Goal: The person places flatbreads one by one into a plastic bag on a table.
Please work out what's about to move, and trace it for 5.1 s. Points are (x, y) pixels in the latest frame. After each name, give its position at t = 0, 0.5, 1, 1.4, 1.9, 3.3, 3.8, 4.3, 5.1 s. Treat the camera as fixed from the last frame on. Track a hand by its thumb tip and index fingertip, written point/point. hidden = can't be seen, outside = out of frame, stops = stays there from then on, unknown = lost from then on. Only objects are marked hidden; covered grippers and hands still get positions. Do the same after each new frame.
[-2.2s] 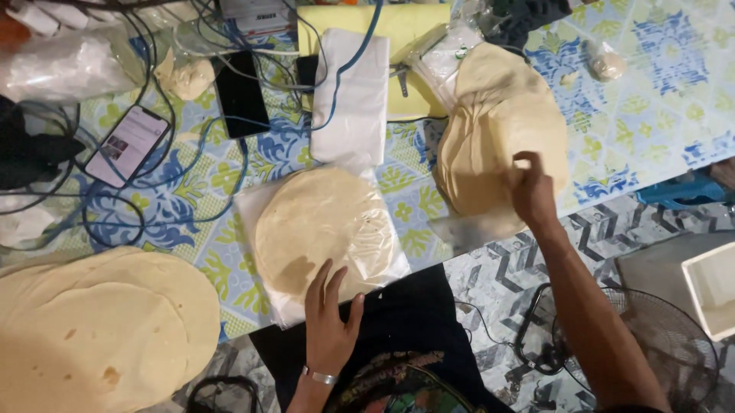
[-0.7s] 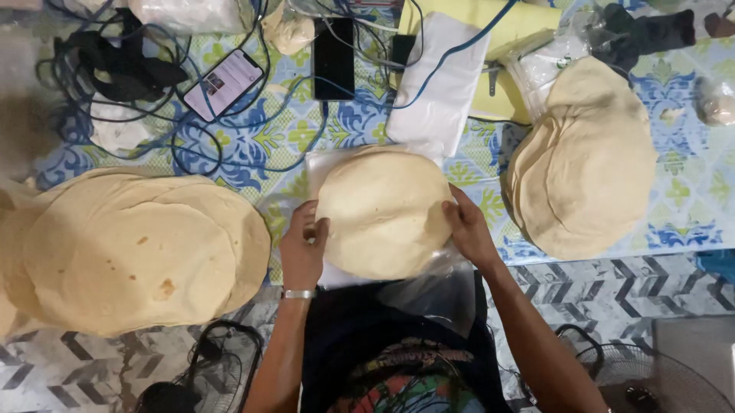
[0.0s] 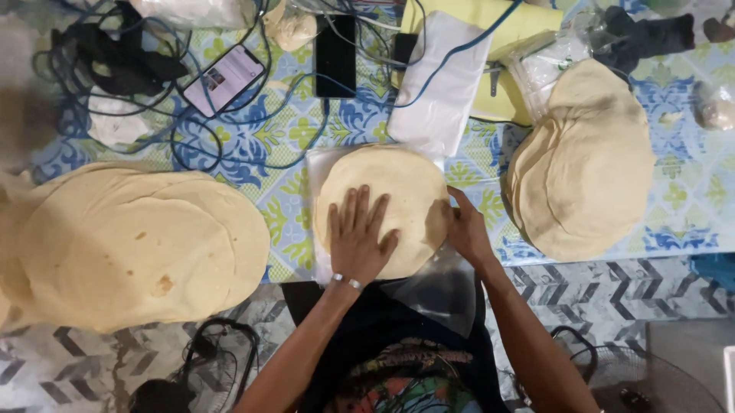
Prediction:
round pale flatbread: (597, 180) (597, 180) (597, 180) (597, 180) (597, 180) (597, 180) (623, 191) (626, 206) (444, 270)
clear plastic sheet: (436, 293) (467, 296) (427, 258) (427, 280) (401, 256) (382, 209) (396, 218) stops
left hand: (399, 231)/(386, 196) (438, 287)/(435, 271) (395, 264)/(392, 261) (379, 301)/(380, 261) (354, 279)/(348, 255) (376, 222)/(359, 190) (353, 253)/(332, 223) (374, 265)/(371, 247) (391, 257)/(389, 242)
right hand: (446, 205)/(451, 190) (513, 210)/(499, 209) (458, 261)/(469, 202) (443, 242)/(438, 240) (454, 214)/(445, 219) (385, 223)/(397, 183) (545, 193)/(575, 182) (610, 192)/(637, 187) (509, 231)/(494, 214)

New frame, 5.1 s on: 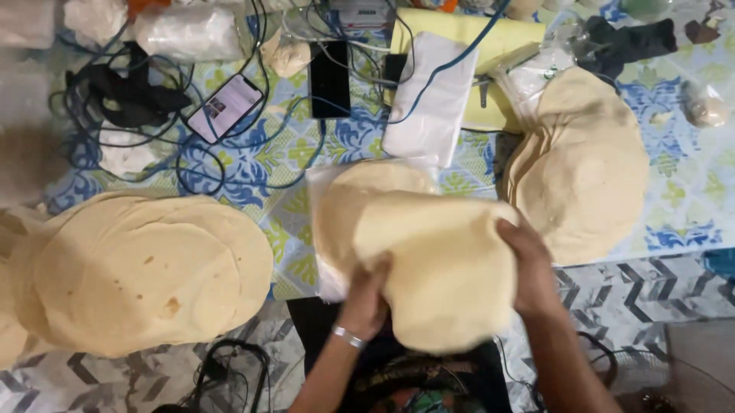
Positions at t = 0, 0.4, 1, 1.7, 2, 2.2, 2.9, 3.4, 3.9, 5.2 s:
round pale flatbread: (439, 266) (375, 220) (379, 220) (370, 217) stops
clear plastic sheet: hidden hidden hidden hidden hidden hidden (418, 245) (439, 231) (399, 295) (361, 212)
bunch of clear plastic sheets: hidden hidden hidden (468, 95) (527, 135) (512, 193) (515, 309) (554, 266) (528, 343) (463, 234)
left hand: (388, 259)/(386, 245) (323, 245)/(310, 229) (382, 233)/(371, 203) (382, 247)/(371, 215) (465, 214)/(457, 180) (493, 205)/(489, 191) (397, 240)/(395, 227) (362, 240)/(369, 237) (370, 237)/(373, 236) (305, 191)/(302, 188)
right hand: (501, 225)/(485, 210) (435, 208)/(441, 204) (405, 216)/(407, 190) (500, 116)/(495, 118) (554, 162)/(547, 164) (536, 205)/(533, 204) (538, 308)/(532, 276) (610, 255)/(624, 249) (506, 305)/(493, 251) (425, 161)/(425, 157)

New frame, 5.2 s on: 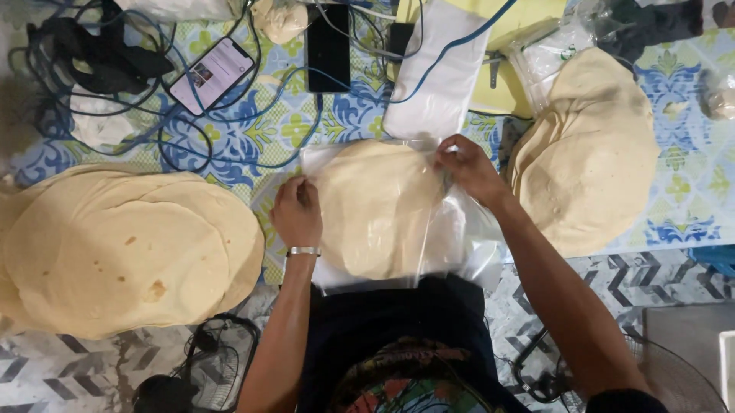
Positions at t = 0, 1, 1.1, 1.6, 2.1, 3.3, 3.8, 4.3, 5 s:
round pale flatbread: (591, 187) (591, 187) (591, 187) (591, 187) (582, 196) (593, 192) (700, 206) (498, 302) (373, 212)
bunch of clear plastic sheets: (473, 239) (471, 309) (470, 311) (461, 305) (557, 286) (545, 288) (644, 254) (555, 397) (456, 290)
left hand: (308, 184)/(305, 180) (390, 236)/(377, 198) (391, 236)/(378, 198) (403, 202)/(392, 166) (421, 246)/(411, 213) (411, 289)/(412, 271) (417, 295)/(420, 279) (420, 275)/(403, 240) (311, 224)/(302, 213)
right hand: (439, 158)/(439, 153) (441, 229)/(442, 238) (442, 228)/(442, 235) (442, 213)/(446, 227) (527, 203)/(542, 202) (584, 222)/(589, 221) outside (580, 268)/(577, 257) (431, 204)/(436, 206)

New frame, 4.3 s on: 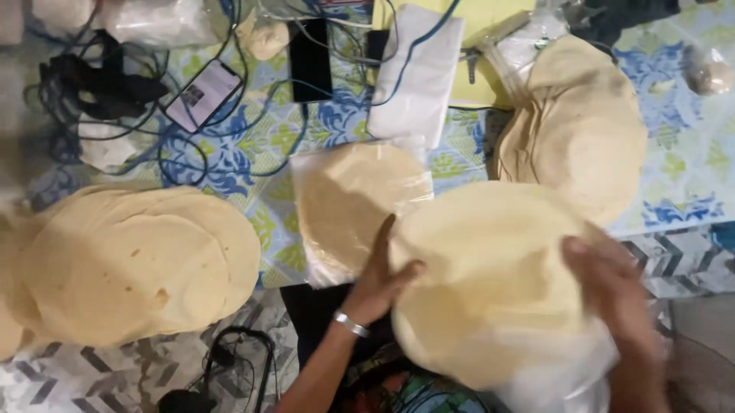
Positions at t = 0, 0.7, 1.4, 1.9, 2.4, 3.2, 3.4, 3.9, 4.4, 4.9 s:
round pale flatbread: (491, 281) (365, 206) (365, 200) stops
clear plastic sheet: hidden hidden (405, 232) (398, 249) (372, 244) (368, 213) stops
bunch of clear plastic sheets: (557, 373) (455, 277) (484, 281) (477, 294) (454, 275) (458, 236) (457, 227) (477, 226) (472, 247) (546, 240)
left hand: (411, 260)/(395, 229) (309, 223)/(299, 213) (401, 258)/(386, 249) (368, 259)/(365, 250) (343, 235)/(323, 186) (313, 184)/(288, 155) (301, 175)/(278, 155) (341, 196)/(328, 173) (368, 216)/(342, 176) (374, 245)/(373, 223)
right hand: (570, 241)/(569, 232) (423, 195)/(429, 197) (482, 202)/(476, 196) (434, 240)/(431, 248) (408, 215)/(415, 198) (411, 159)/(416, 163) (417, 148)/(417, 157) (398, 165)/(409, 148) (416, 187)/(431, 150) (548, 166)/(560, 167)

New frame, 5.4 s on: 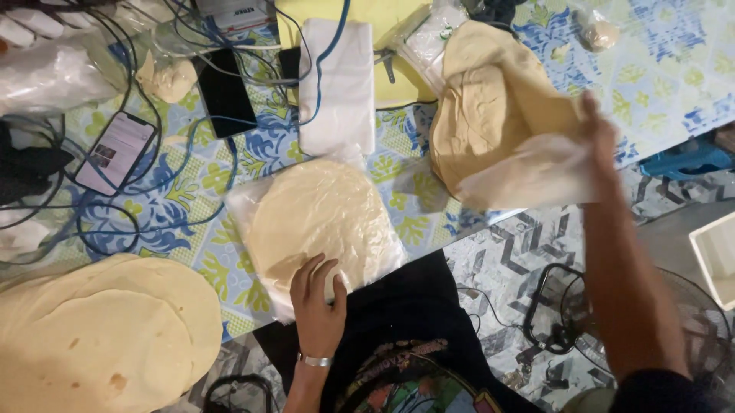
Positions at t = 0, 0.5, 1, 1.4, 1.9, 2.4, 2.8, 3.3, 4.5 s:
round flatbread with one brown spot: (549, 120) (537, 191) (325, 275) (309, 238) (304, 231) stops
clear plastic sheet: hidden hidden hidden hidden hidden (350, 290) (331, 309) (325, 296) (312, 227)
bunch of clear plastic sheets: (534, 178) (557, 310) (419, 330) (419, 291) (418, 313) (399, 289) (460, 184) (426, 276) (433, 223)
left hand: (339, 279)/(334, 260) (376, 277)/(362, 253) (287, 294)/(283, 282) (278, 276)/(245, 258) (395, 293)/(378, 263) (316, 278)/(318, 272) (276, 273)/(281, 276) (309, 231)/(310, 236) (274, 225)/(247, 213)
right hand: (594, 102)/(575, 106) (559, 182)/(561, 176) (381, 224)/(370, 216) (372, 211)/(377, 210) (373, 214)/(370, 212) (386, 237)/(375, 210) (499, 158)/(487, 127) (372, 258)/(357, 216) (382, 167)/(393, 160)

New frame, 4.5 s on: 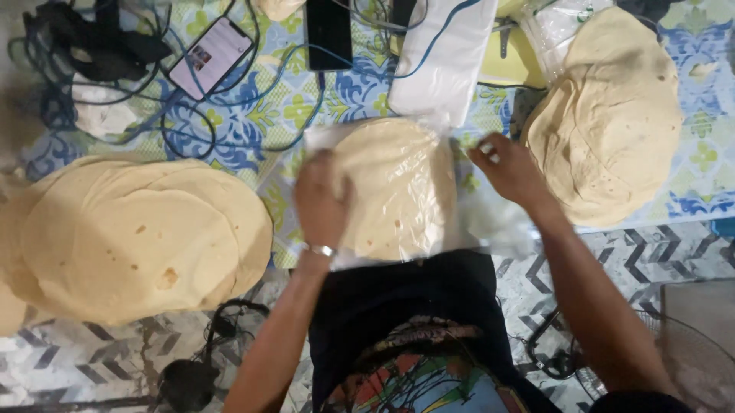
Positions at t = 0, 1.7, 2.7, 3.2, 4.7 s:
round flatbread with dark scorch marks: hidden outside (381, 193) stops
bunch of clear plastic sheets: (500, 224) (702, 261) (442, 252) (466, 294) (379, 207)
left hand: (345, 175)/(325, 155) (428, 254)/(426, 236) (326, 211)/(312, 196) (450, 295)/(444, 262) (320, 164)/(317, 131)
right hand: (468, 151)/(480, 147) (700, 272)/(703, 222) (444, 175)/(445, 177) (464, 209)/(454, 208) (435, 157)/(436, 151)

